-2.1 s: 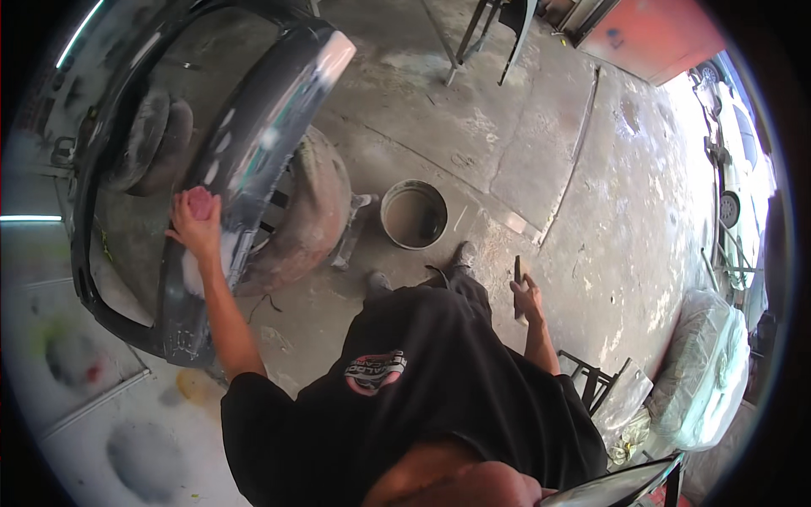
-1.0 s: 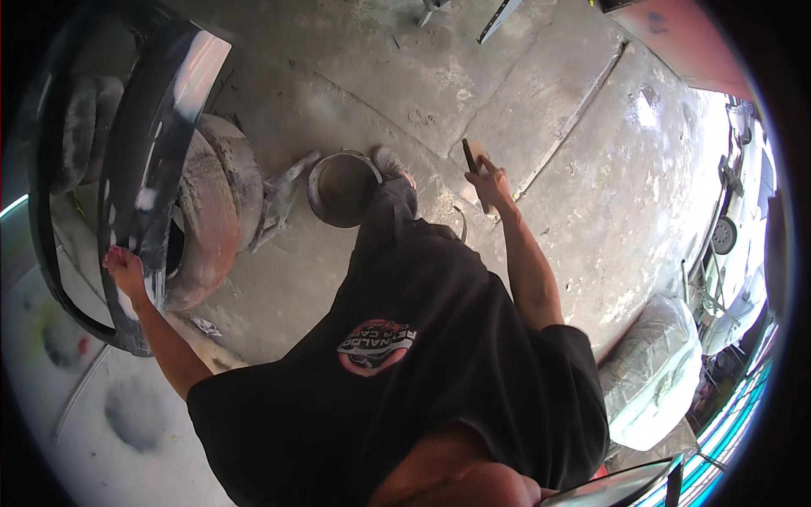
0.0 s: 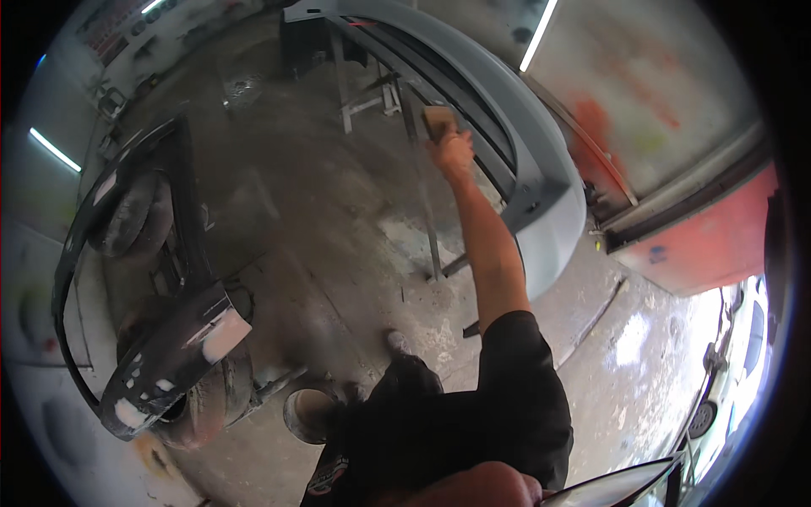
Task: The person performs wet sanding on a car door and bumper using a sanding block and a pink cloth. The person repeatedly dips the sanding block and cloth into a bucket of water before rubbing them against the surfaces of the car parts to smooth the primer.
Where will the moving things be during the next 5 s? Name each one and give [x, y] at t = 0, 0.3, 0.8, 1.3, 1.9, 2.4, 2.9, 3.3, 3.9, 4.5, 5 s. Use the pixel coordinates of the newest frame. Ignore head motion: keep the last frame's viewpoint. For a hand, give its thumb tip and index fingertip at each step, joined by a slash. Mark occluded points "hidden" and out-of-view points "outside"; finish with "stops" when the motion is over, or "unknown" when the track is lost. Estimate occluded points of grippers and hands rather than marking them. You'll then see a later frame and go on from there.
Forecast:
pink cloth: hidden hidden [262, 494] [268, 493] [264, 457] hidden hidden hidden hidden hidden hidden
flat tan sanding block: [440, 128] [486, 124] [470, 154] [470, 154] hidden hidden hidden hidden hidden hidden hidden
black sanding block: hidden hidden hidden hidden hidden hidden hidden hidden hidden [322, 434] [321, 462]
yellow-backed sandpaper sheet: hidden hidden hidden hidden hidden hidden hidden hidden hidden [316, 409] [309, 426]
left hand: [247, 486]/[245, 489] [261, 477]/[257, 478] [246, 489]/[242, 483] [273, 482]/[274, 484] [258, 447]/[262, 445] [278, 441]/[273, 439] [307, 420]/[308, 414] [329, 406]/[324, 395] [326, 399]/[322, 402] [314, 416]/[316, 417] [303, 432]/[308, 426]
right hand: [427, 145]/[452, 130] [464, 136]/[480, 124] [385, 289]/[388, 270] [454, 422]/[473, 417] [332, 437]/[339, 428] [317, 456]/[325, 454] [323, 416]/[332, 423] [330, 407]/[343, 413] [337, 406]/[334, 403] [334, 430]/[326, 423] [336, 458]/[316, 445]

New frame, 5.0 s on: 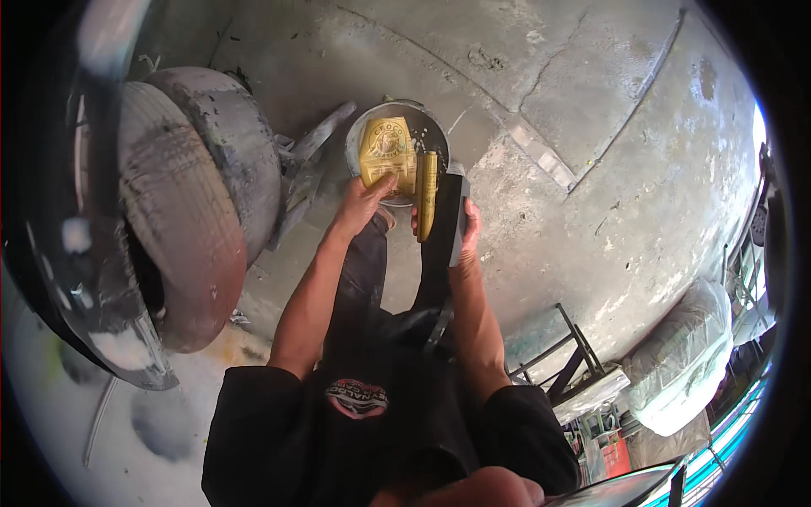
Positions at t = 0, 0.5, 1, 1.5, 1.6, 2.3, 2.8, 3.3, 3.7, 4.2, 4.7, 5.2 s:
black sanding block: [447, 221] [480, 249] [559, 283] [489, 348] [484, 358] outside outside [281, 243] [378, 223] [375, 205] [410, 161] [419, 169]
yellow-backed sandpaper sheet: [398, 162] [434, 229] [486, 316] [437, 421] [428, 425] outside outside [264, 198] [378, 210] [375, 199] [401, 156] [421, 159]
left hand: [392, 176]/[395, 166] [434, 229]/[435, 202] [480, 324]/[494, 271] [418, 477]/outside [390, 465]/outside outside/[221, 501] outside [343, 309]/[323, 275] [334, 264]/[364, 190] [380, 205]/[379, 201] [395, 165]/[388, 160] [398, 174]/[392, 167]
right hand: [474, 198]/[425, 190] [505, 219]/[462, 194] [557, 315]/[540, 185] [590, 372]/[518, 211] [571, 394]/[517, 220] unknown

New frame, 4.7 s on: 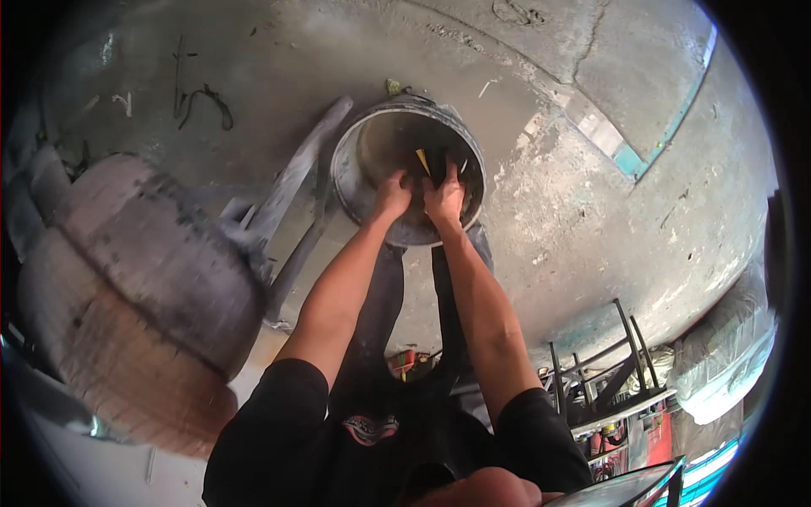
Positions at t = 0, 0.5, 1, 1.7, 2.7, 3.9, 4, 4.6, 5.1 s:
pink cloth: hidden hidden [425, 228] [66, 437] [63, 400] [66, 397] stops
black sanding block: [437, 169] [449, 186] [463, 208] hidden hidden hidden hidden hidden hidden
yellow-backed sandpaper sheet: [424, 162] [449, 173] [481, 189] hidden hidden hidden hidden hidden hidden
left hand: [417, 175]/[409, 164] [427, 176]/[419, 165] [407, 220]/[412, 212] [68, 438]/[51, 424] [76, 395]/[47, 397] [82, 390]/[50, 392] stops
right hand: [427, 179]/[454, 152] [424, 157]/[434, 145] [475, 198]/[469, 183] unknown

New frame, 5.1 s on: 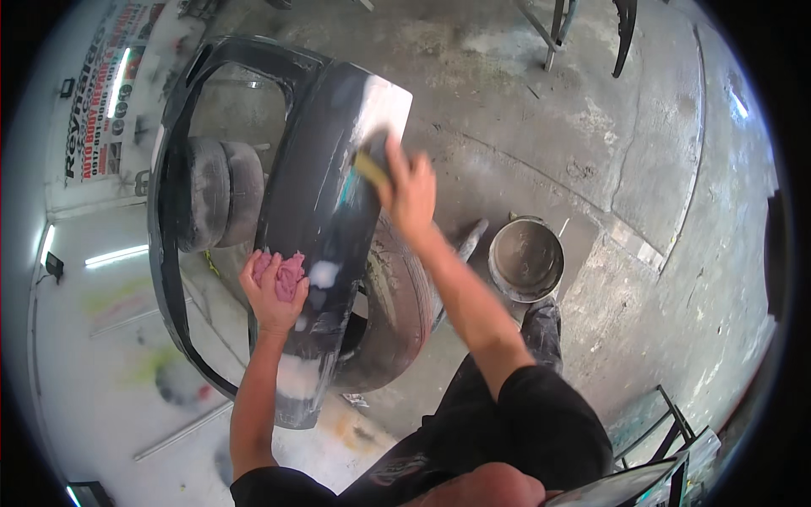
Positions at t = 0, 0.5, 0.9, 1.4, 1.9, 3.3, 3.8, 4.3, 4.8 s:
black sanding block: [379, 160] [372, 187] [360, 134] [356, 159] [377, 118] [382, 179] [385, 176] [375, 160] [370, 113]
yellow-backed sandpaper sheet: [371, 170] [364, 202] [352, 145] [349, 173] [371, 130] [375, 194] [380, 193] [369, 173] [362, 124]
right hand: [375, 179]/[388, 137] [371, 208]/[369, 168] [364, 157]/[359, 108] [362, 180]/[350, 136] [383, 129]/[370, 85] [380, 197]/[387, 159] [386, 195]/[389, 153] [379, 180]/[377, 137] [369, 136]/[371, 89]

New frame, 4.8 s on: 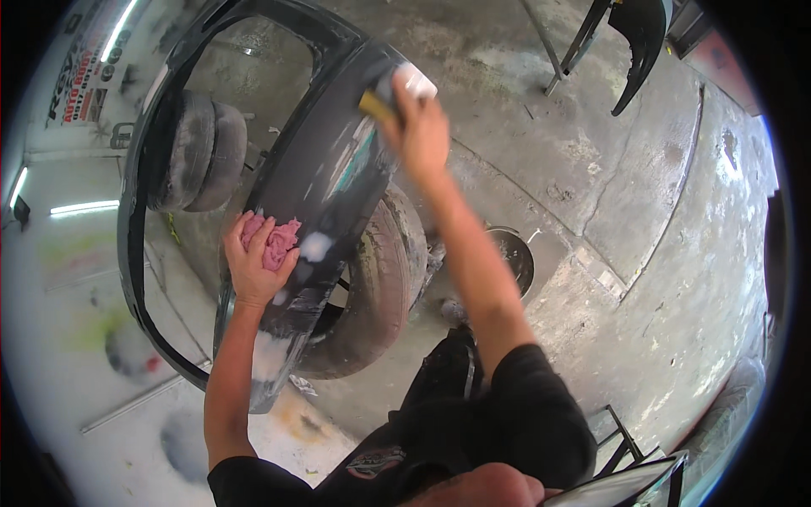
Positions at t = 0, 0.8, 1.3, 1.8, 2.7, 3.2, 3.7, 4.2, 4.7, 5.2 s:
black sanding block: [388, 99] [355, 156] [397, 137] [382, 153] [400, 157] [410, 103] [416, 73] [418, 52] [406, 42] [439, 80]
yellow-backed sandpaper sheet: [378, 108] [346, 171] [388, 150] [374, 166] [389, 168] [398, 111] [403, 76] [407, 55] [396, 48] [425, 80]
right hand: [380, 121]/[395, 77] [357, 175]/[351, 128] [390, 157]/[406, 117] [376, 174]/[392, 135] [390, 171]/[414, 136] [399, 123]/[419, 86] [405, 90]/[427, 54] [403, 77]/[423, 43] [396, 67]/[409, 29] [421, 92]/[450, 65]

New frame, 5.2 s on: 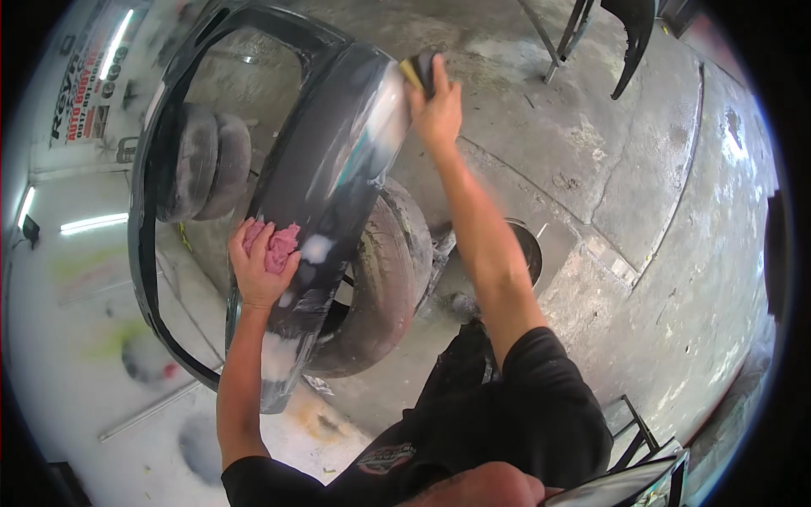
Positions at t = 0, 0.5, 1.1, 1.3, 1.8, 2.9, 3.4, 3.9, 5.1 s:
pink cloth: [274, 246] [269, 250] [297, 222] hidden hidden [235, 246] [233, 254] stops
black sanding block: [427, 75] [399, 121] [373, 245] [349, 223] [318, 259] [261, 233] [258, 245] [251, 245] [252, 246]
yellow-backed sandpaper sheet: [413, 76] [387, 125] [361, 247] [327, 221] [339, 244] [433, 178] [376, 186] [390, 136] [406, 95]
left hand: [293, 254]/[270, 226] [287, 255]/[265, 229] [296, 225]/[290, 207] [309, 220]/[320, 202] [298, 260]/[324, 240] [258, 234]/[240, 222] [255, 246]/[234, 223] [246, 250]/[228, 224] [251, 251]/[225, 225]
right hand: [410, 88]/[437, 59] [390, 134]/[412, 94] [397, 210]/[372, 209] [347, 204]/[328, 203] [332, 248]/[330, 229] [427, 190]/[449, 168] [356, 163]/[393, 149] [362, 114]/[407, 104] [393, 100]/[422, 87]

